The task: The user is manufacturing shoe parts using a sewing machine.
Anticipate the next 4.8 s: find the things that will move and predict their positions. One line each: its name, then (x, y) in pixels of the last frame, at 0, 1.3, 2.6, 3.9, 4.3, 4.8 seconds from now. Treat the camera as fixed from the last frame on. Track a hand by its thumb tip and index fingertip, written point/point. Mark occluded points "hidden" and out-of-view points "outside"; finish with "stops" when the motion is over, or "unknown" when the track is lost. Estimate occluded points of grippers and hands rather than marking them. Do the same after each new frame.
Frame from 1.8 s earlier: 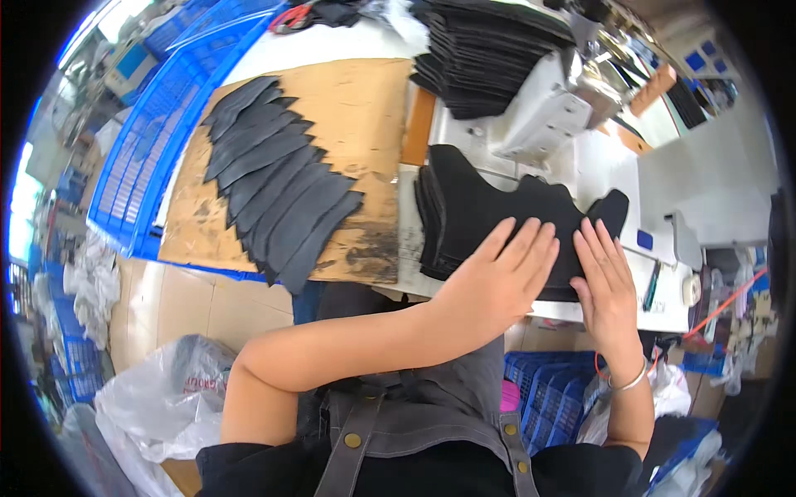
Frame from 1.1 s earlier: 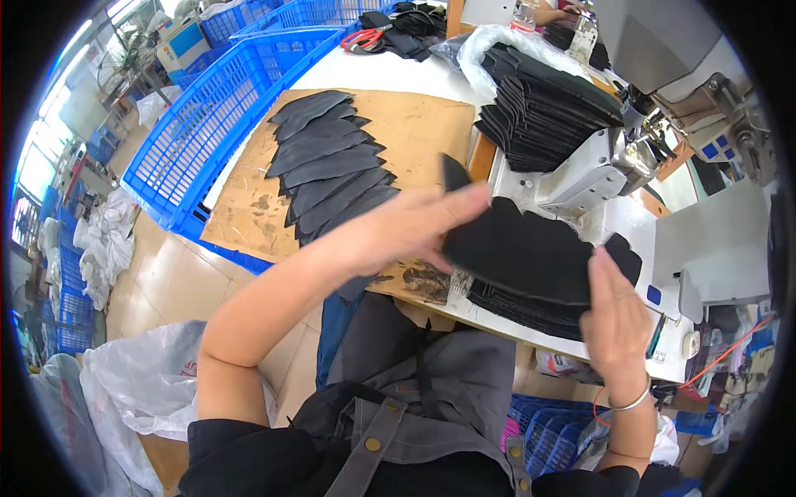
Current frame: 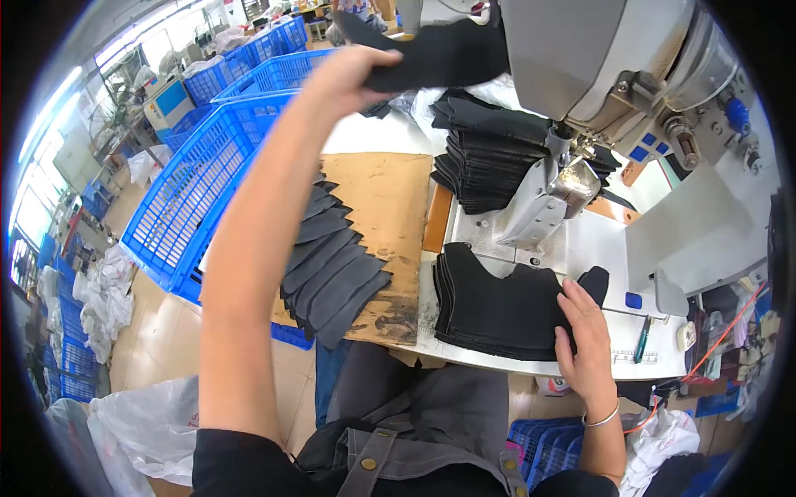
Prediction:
black notched shoe panel: (438, 56) (499, 121) (484, 120) (379, 99) (370, 98) hidden
tall stack of black shoe panels: (495, 152) (495, 152) (489, 156) (384, 132) stops
left hand: (395, 54)/(396, 55) (486, 104)/(470, 94) (438, 125)/(455, 147) (318, 121)/(332, 136) (299, 151)/(296, 152) (305, 326)/(299, 324)
right hand: (563, 331)/(561, 296) (624, 223)/(626, 192) (579, 153)/(556, 161) (457, 125)/(447, 144) (539, 162)/(524, 160) (572, 355)/(565, 346)

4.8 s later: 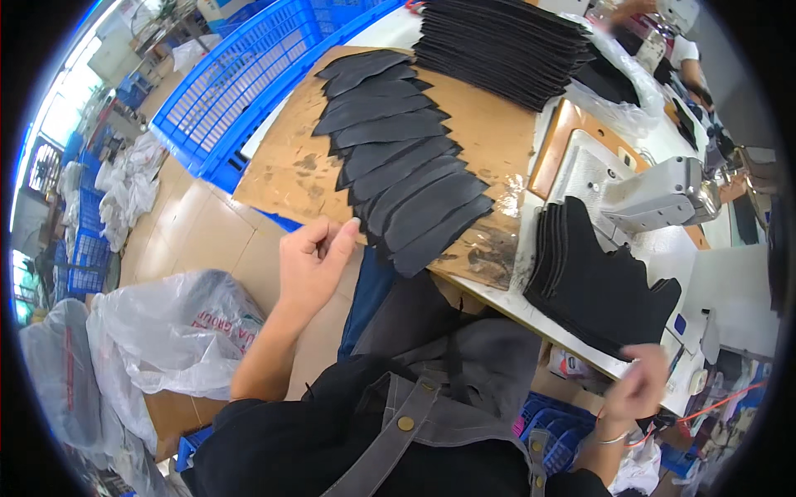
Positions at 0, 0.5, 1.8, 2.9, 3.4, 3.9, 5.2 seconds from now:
small curved black reinforcement piece: (443, 236) (437, 233) (505, 229) (646, 294) (630, 315) (613, 304) (608, 302)
left hand: (369, 245)/(358, 239) (387, 259)/(396, 254) (485, 285)/(498, 232) (443, 238)/(460, 237) (603, 278)/(627, 206) (604, 312)/(589, 279) (594, 301)/(579, 275)
right hand: (635, 356)/(634, 346) (402, 266)/(395, 245) (500, 271)/(502, 256) (686, 313)/(703, 300) (668, 335)/(672, 322) (622, 328)/(631, 308) (610, 331)/(637, 298)

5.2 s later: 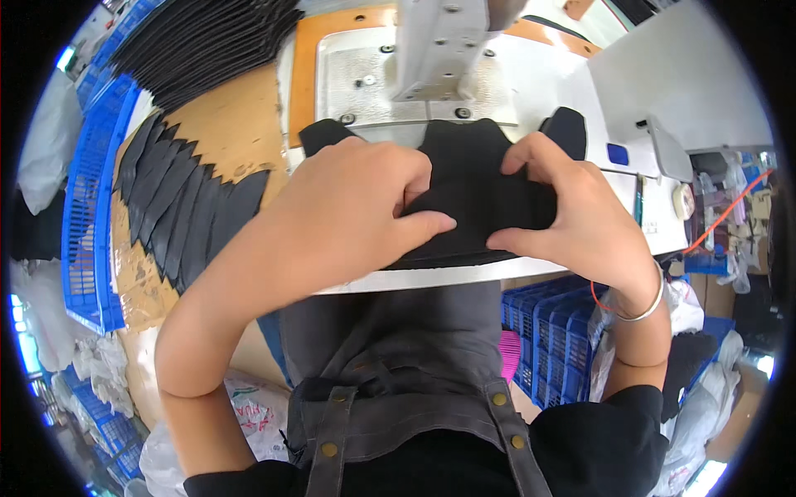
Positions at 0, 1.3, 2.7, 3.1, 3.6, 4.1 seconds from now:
small curved black reinforcement piece: (463, 209) (460, 219) (489, 209) (475, 207) (495, 201) hidden
black notched shoe panel: (458, 162) (458, 162) (458, 162) (458, 162) (477, 179) (350, 21)
left hand: (438, 221)/(390, 205) (421, 225)/(383, 215) (442, 295)/(501, 231) (443, 291)/(481, 207) (443, 243)/(456, 169) (329, 50)/(328, 41)
right hand: (501, 237)/(515, 172) (501, 239)/(519, 171) (538, 211)/(541, 190) (517, 243)/(512, 165) (547, 215)/(554, 176) (530, 256)/(520, 223)

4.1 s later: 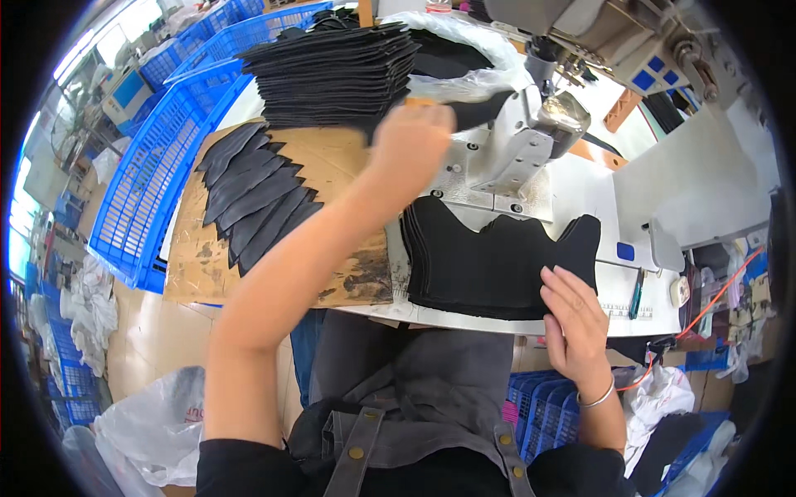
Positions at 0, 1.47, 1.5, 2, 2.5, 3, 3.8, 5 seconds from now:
small curved black reinforcement piece: (326, 253) (326, 253) (326, 253) (326, 253) (327, 250) (317, 262) (327, 344) (522, 274)
left hand: (431, 135)/(433, 128) (420, 128)/(409, 103) (423, 129)/(412, 101) (389, 170)/(377, 151) (328, 227)/(324, 223) (358, 215)/(351, 198) (275, 369)/(290, 330) (508, 292)/(480, 266)
right hand: (546, 317)/(544, 289) (514, 325)/(504, 305) (514, 325)/(504, 305) (515, 334)/(505, 316) (356, 350)/(338, 321) (356, 355)/(334, 326) (362, 374)/(348, 319) (530, 294)/(541, 276)

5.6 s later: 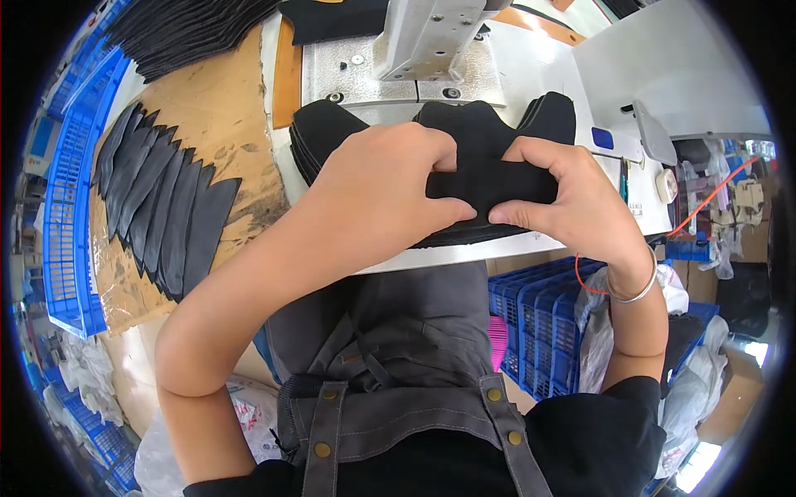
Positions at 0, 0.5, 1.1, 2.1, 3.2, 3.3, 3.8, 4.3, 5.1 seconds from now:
small curved black reinforcement piece: (479, 186) (461, 190) (463, 197) (484, 189) (478, 184) (376, 165) hidden hidden hidden
black notched shoe panel: (460, 137) (460, 137) (460, 137) (460, 137) (457, 156) (351, 138) (354, 10) (343, 16) (343, 16)
small curved black reinforcement piece: (209, 230) (209, 230) (209, 230) (209, 230) (209, 230) (208, 231) (206, 239) (203, 246) (216, 227)
left hand: (461, 208)/(418, 175) (418, 200)/(377, 191) (409, 218)/(401, 180) (431, 265)/(494, 212) (405, 208)/(427, 129) (265, 183)/(287, 89) (349, 17)/outside (224, 196)/(204, 178) (205, 311)/(214, 298)
right hand: (496, 212)/(507, 172) (501, 216)/(513, 171) (503, 215)/(517, 172) (530, 185)/(556, 189) (537, 203)/(549, 165) (527, 222)/(538, 162) (467, 232)/(459, 173) (475, 239)/(460, 193) (204, 297)/(193, 289)

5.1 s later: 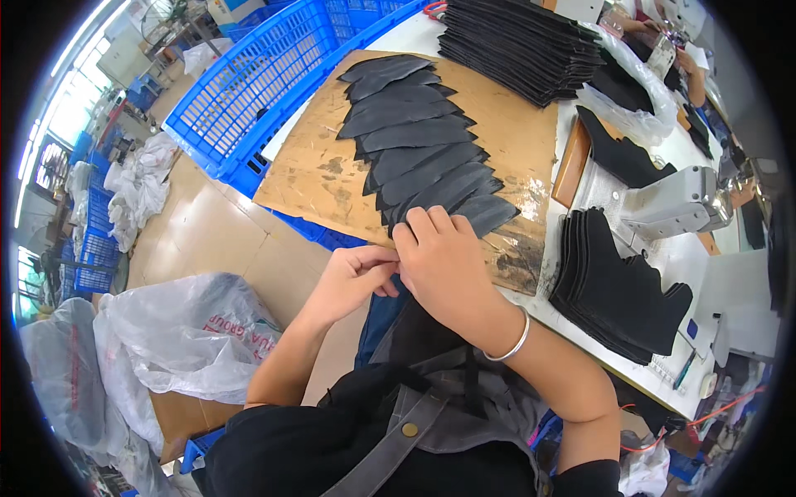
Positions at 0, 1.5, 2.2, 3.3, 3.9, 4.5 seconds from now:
small curved black reinforcement piece: (473, 221) (448, 233) (560, 154) (635, 320) stops
left hand: (392, 265)/(403, 262) (383, 243)/(387, 216) (388, 242)/(387, 224) (620, 319)/(606, 288) (616, 325)/(601, 291) (620, 326)/(608, 291)
right hand: (411, 256)/(410, 244) (451, 251)/(457, 237) (587, 113)/(587, 121) (644, 333)/(649, 325) (638, 340)/(646, 328) (636, 341)/(650, 324)

